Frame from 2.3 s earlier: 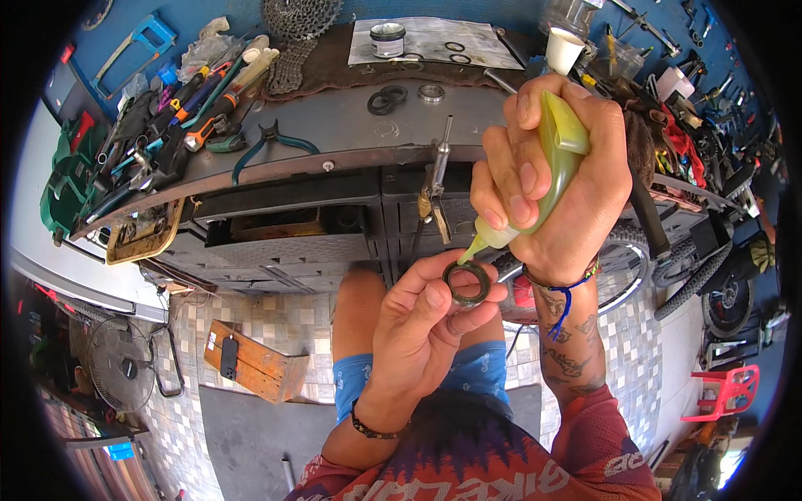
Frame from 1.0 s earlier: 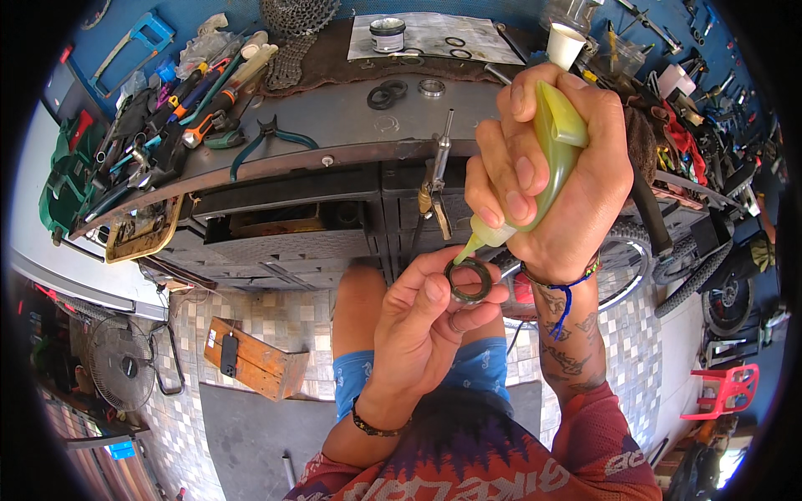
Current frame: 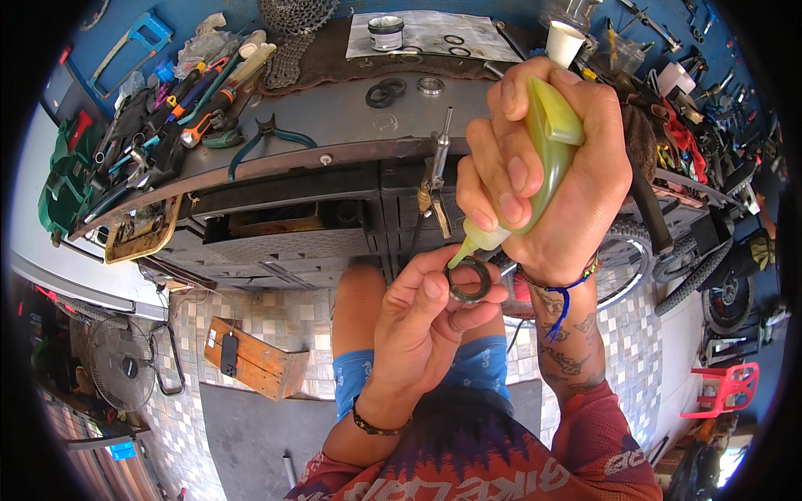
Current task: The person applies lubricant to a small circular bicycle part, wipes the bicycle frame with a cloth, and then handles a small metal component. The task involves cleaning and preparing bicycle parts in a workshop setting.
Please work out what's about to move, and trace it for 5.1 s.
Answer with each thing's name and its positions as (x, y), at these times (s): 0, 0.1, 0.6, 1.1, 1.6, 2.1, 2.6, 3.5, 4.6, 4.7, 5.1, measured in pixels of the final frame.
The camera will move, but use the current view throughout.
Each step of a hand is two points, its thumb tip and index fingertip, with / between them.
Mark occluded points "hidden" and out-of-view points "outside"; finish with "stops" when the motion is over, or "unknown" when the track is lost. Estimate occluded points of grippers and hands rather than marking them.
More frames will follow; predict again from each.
yellow grease tube: (543, 160) (543, 160) (541, 162) (541, 165) (539, 163) (536, 160) (539, 165) (544, 173) (503, 108) stops
steel ball bearing: hidden hidden (468, 280) (465, 279) (467, 281) (466, 281) (465, 281) (465, 278) (368, 307) (363, 309) (336, 324)

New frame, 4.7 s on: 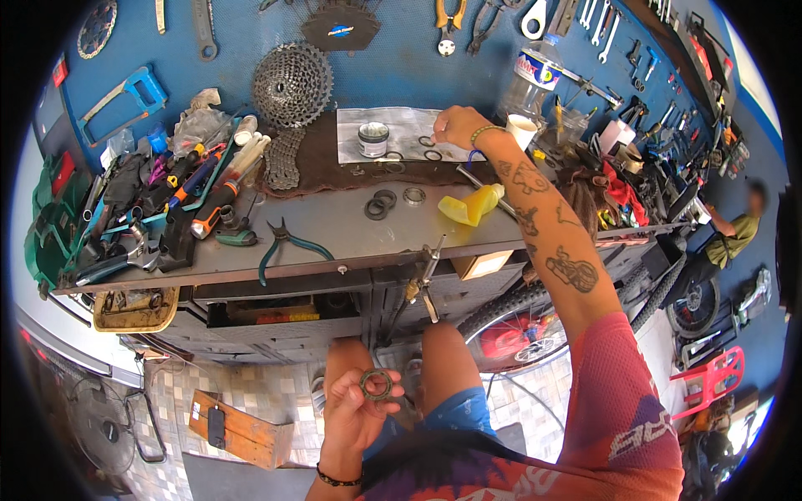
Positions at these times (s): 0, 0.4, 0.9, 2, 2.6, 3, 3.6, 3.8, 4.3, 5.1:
steel ball bearing: (376, 385) (346, 398) (351, 363) (383, 340) (377, 328) (372, 325) (381, 322) (380, 319) (391, 326) (398, 334)
black rubber seal ring: (392, 157) (392, 157) (407, 123) (381, 340) (375, 327) (371, 323) (379, 321) (379, 318) (390, 326) (397, 333)
left hand: (344, 387)/(365, 388) (322, 400)/(334, 400) (322, 369)/(341, 363) (351, 354)/(371, 347) (364, 346)/(365, 332) (361, 341)/(360, 325) (367, 333)/(364, 317) (368, 330)/(367, 316) (375, 331)/(378, 318) (389, 342)/(392, 331)
right hand: (430, 139)/(438, 133) (403, 149)/(411, 143) (406, 125)/(406, 121) (389, 364)/(393, 326) (386, 345)/(390, 306) (392, 334)/(384, 319) (395, 326)/(394, 314) (397, 324)/(393, 314) (404, 326)/(399, 316) (412, 333)/(407, 322)

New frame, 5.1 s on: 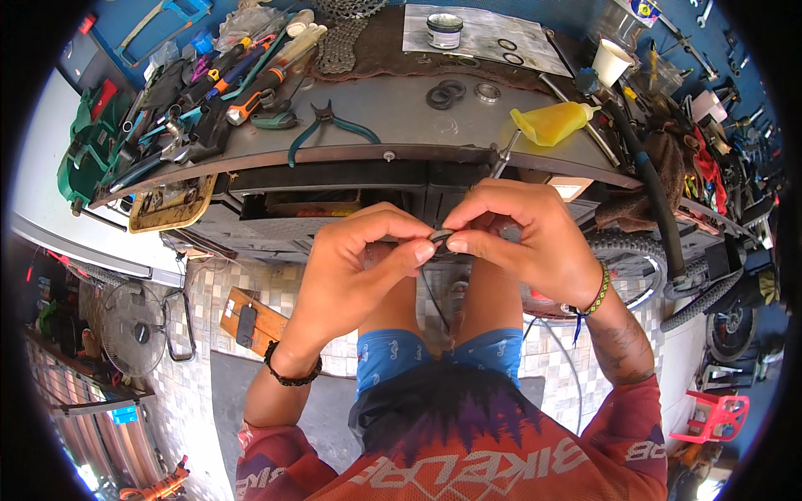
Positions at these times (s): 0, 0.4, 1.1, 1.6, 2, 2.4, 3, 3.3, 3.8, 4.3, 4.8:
steel ball bearing: (441, 240) (432, 232) (427, 226) (423, 221) (415, 211) (415, 219) (421, 235) (426, 236) (424, 233) (433, 261) (426, 258)
black rubber seal ring: (441, 240) (436, 235) (427, 226) (423, 221) (415, 211) hidden hidden hidden hidden hidden hidden
left hand: (428, 248)/(435, 235) (422, 243)/(425, 232) (409, 239)/(412, 220) (411, 240)/(411, 223) (404, 231)/(405, 213) (407, 235)/(407, 212) (395, 239)/(407, 227) (400, 240)/(409, 230) (405, 248)/(403, 229) (417, 265)/(420, 250) (416, 262)/(413, 245)
right hand: (458, 244)/(455, 229) (444, 233)/(447, 224) (436, 224)/(437, 212) (426, 223)/(427, 216) (435, 228)/(429, 213) (437, 228)/(434, 213) (464, 231)/(443, 197) (440, 260)/(422, 212) (440, 251)/(430, 214) (449, 265)/(448, 248) (449, 262)/(441, 244)

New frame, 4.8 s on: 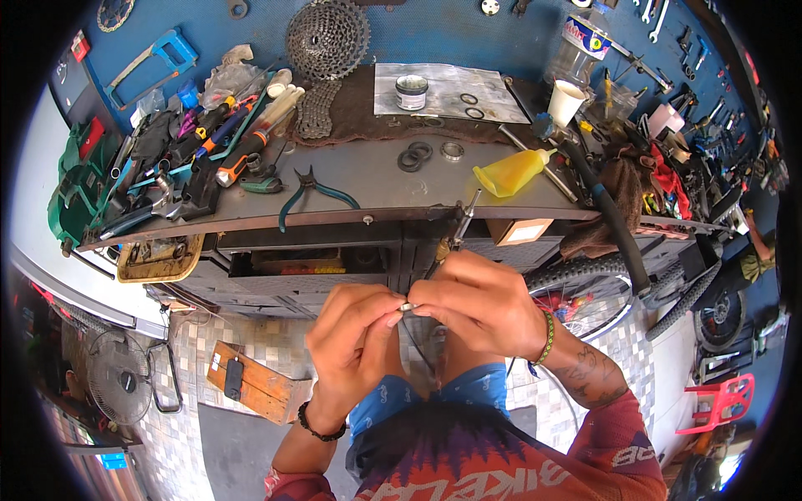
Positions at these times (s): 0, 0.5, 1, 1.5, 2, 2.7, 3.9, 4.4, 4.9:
steel ball bearing: (407, 308) (416, 295) (418, 300) (418, 286) (417, 280) (422, 296) (432, 311) (430, 303) (403, 171)
left hand: (398, 312)/(395, 298) (403, 309)/(405, 303) (406, 313)/(415, 306) (401, 296)/(398, 280) (397, 286)/(399, 273) (407, 313)/(400, 297) (416, 328)/(410, 318) (410, 316)/(406, 298) (386, 167)/(388, 165)
right hand: (428, 310)/(419, 296) (439, 308)/(433, 298) (437, 311)/(428, 304) (434, 290)/(431, 272) (439, 280)/(428, 262) (448, 300)/(440, 290) (460, 318)/(455, 316) (454, 310)/(447, 291) (494, 304)/(488, 270)

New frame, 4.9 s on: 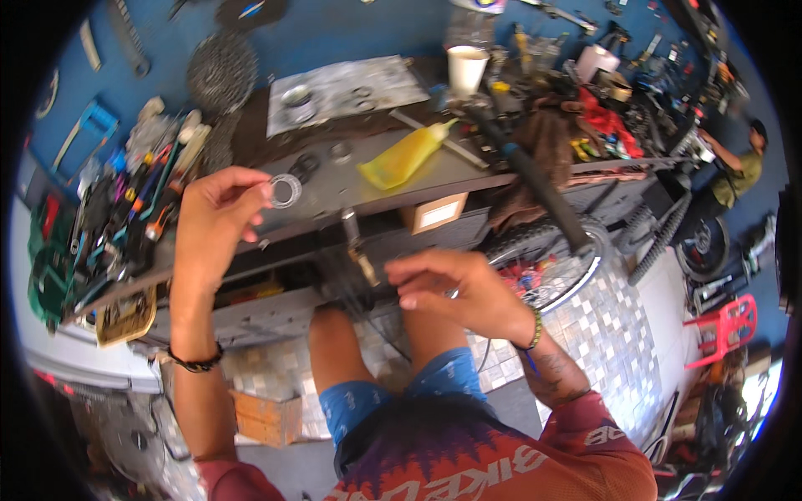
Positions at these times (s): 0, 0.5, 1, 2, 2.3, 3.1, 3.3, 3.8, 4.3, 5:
steel ball bearing: (284, 190) (312, 203) stops
brown cloth rag: (545, 144) (544, 157) (546, 158) (558, 162) (556, 156) (568, 159) (569, 165) (569, 165) (558, 160) (561, 154)
left hand: (268, 191)/(273, 187) (238, 163)/(241, 157) (281, 313)/(287, 303) (336, 333)/(338, 325) (325, 340)/(329, 332) (312, 342)/(319, 338) (303, 338)/(313, 339) (338, 441)/(337, 442) (323, 422)/(321, 427) (331, 437)/(333, 434)
right hand: (410, 299)/(398, 265) (530, 221)/(526, 214) (542, 238)/(551, 220) (567, 240)/(578, 225) (589, 223)/(579, 213) (617, 216)/(614, 215) (615, 220)/(613, 221) (608, 235)/(605, 240) (589, 240)/(588, 240) (481, 314)/(478, 313)

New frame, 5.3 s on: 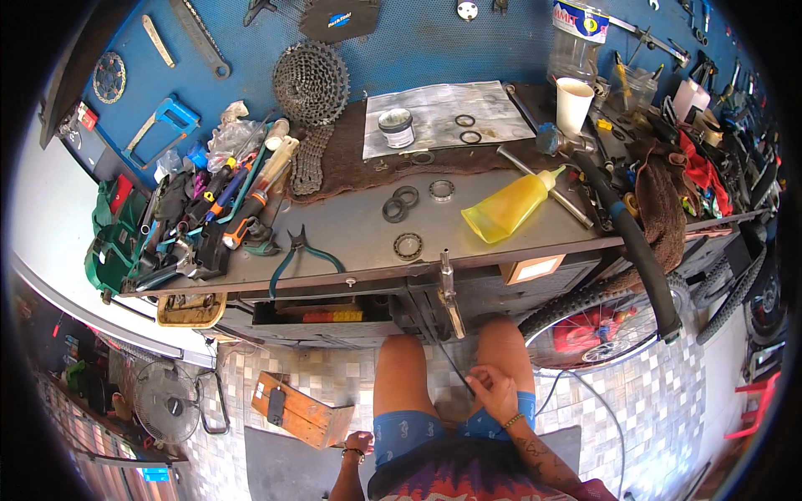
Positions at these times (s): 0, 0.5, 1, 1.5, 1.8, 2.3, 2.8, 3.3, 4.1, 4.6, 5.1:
steel ball bearing: (407, 245) (407, 245) (407, 245) (407, 245) (410, 242) (422, 235) (420, 225) (421, 218) (411, 252) (422, 255) (427, 254)
shiny steel bearing ring: (441, 190) (441, 190) (441, 190) (441, 190) (440, 185) (441, 195) (459, 182) (429, 223) (428, 265) (437, 268) (444, 267)
left hand: (370, 436)/(371, 434) (373, 436)/(371, 435) (366, 426)/(363, 424) (362, 282)/(357, 263) (406, 252)/(394, 227) (413, 251)/(404, 227) (421, 246)/(400, 230) (388, 213)/(420, 216) (385, 260)/(422, 210) (397, 264)/(423, 214) (407, 263)/(422, 215)
right hand: (470, 379)/(475, 375) (466, 386)/(472, 379) (467, 385)/(472, 378) (469, 180)/(467, 156) (439, 198)/(439, 171) (436, 191)/(438, 185) (467, 189)/(462, 181) (434, 252)/(439, 199) (426, 293)/(433, 239) (437, 294)/(448, 242) (448, 288)/(456, 237)

